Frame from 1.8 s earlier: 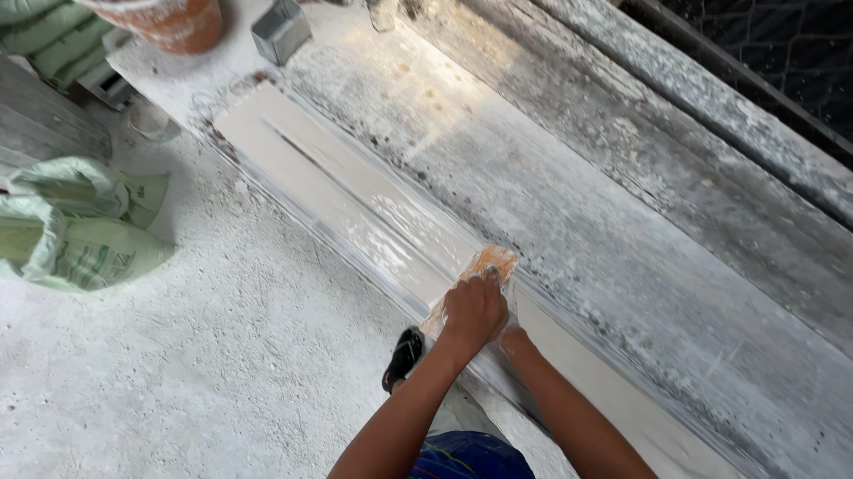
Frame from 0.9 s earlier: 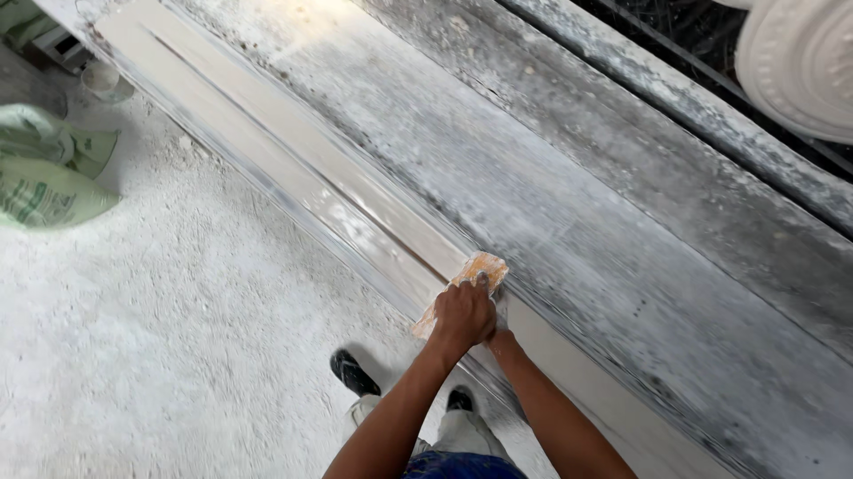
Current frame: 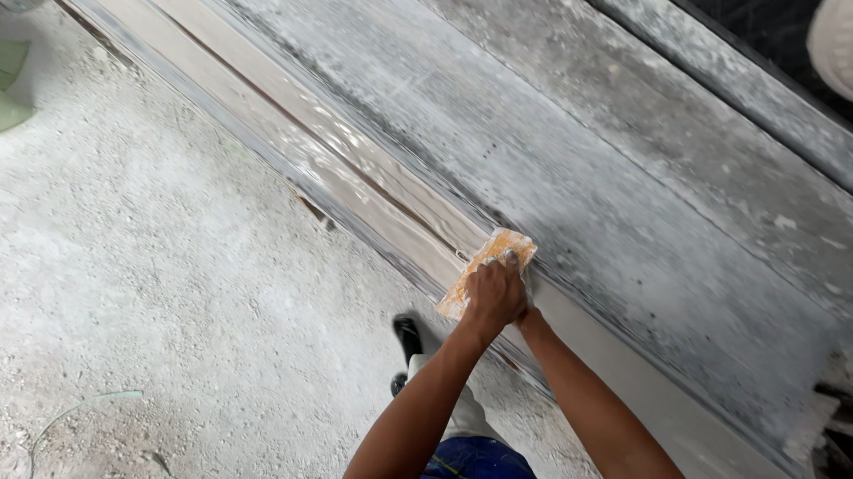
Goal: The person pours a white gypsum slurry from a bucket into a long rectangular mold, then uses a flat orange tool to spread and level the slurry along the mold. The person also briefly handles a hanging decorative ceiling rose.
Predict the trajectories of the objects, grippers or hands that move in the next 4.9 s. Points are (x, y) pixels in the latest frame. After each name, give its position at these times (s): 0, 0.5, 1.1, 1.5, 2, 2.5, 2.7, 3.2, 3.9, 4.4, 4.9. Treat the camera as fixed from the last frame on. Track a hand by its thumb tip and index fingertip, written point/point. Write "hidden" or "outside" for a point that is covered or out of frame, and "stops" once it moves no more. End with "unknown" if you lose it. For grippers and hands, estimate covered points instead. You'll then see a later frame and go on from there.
flat orange scraper: (488, 271) (532, 317) (585, 351) (635, 386) (700, 446) outside outside outside outside outside outside
left hand: (514, 280)/(506, 255) (561, 325)/(553, 298) (614, 365)/(603, 335) (667, 409)/(650, 375) (735, 466)/(719, 431) outside outside outside outside outside outside
right hand: (468, 304)/(469, 291) (511, 324)/(512, 313) (558, 365)/(558, 356) (609, 397)/(612, 394) (648, 430)/(648, 407) (690, 471)/(690, 450) (705, 472)/(710, 447) outside outside outside (771, 427)/(783, 443)

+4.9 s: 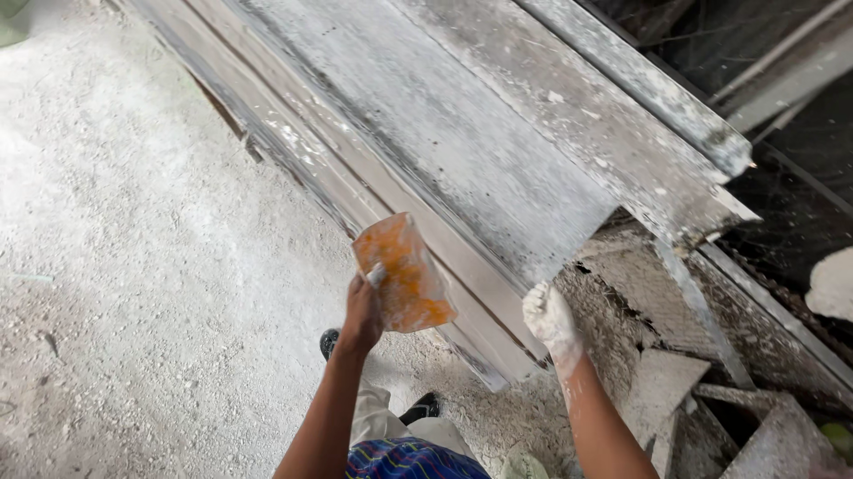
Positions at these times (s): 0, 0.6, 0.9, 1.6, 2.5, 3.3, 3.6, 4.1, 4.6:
flat orange scraper: (403, 273) (276, 217) (204, 154) (102, 44) outside outside outside outside outside
left hand: (380, 267)/(390, 259) (245, 210)/(260, 205) (164, 143)/(182, 142) (60, 27)/(80, 33) outside outside outside outside outside
right hand: (542, 280)/(545, 290) (419, 160)/(421, 178) (365, 109)/(366, 121) outside/(253, 4) outside outside outside outside outside

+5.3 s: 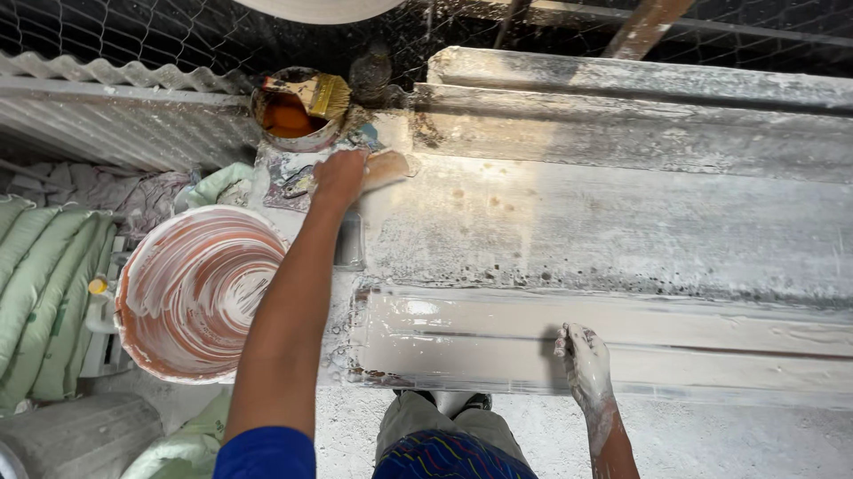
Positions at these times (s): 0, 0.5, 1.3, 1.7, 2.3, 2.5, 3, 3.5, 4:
flat orange scraper: (378, 170) (356, 204) stops
flat purple plaster-stained scraper: (289, 185) (288, 201) (287, 227) (284, 214) (371, 235) (429, 249) (480, 383) (332, 453) (342, 388)
left hand: (357, 169)/(363, 160) (315, 176)/(311, 168) (266, 228)/(265, 225) (257, 214)/(256, 210) (273, 96)/(272, 98) (391, 224)/(394, 211) (483, 419)/(485, 396) outside/(342, 471) (352, 434)/(343, 413)
right hand: (572, 328)/(564, 329) (576, 346)/(565, 347) (550, 341)/(541, 338) (506, 312)/(498, 316) (509, 270)/(503, 279) (500, 283)/(490, 274) (484, 347)/(484, 356) (387, 375)/(369, 361) (397, 374)/(395, 363)

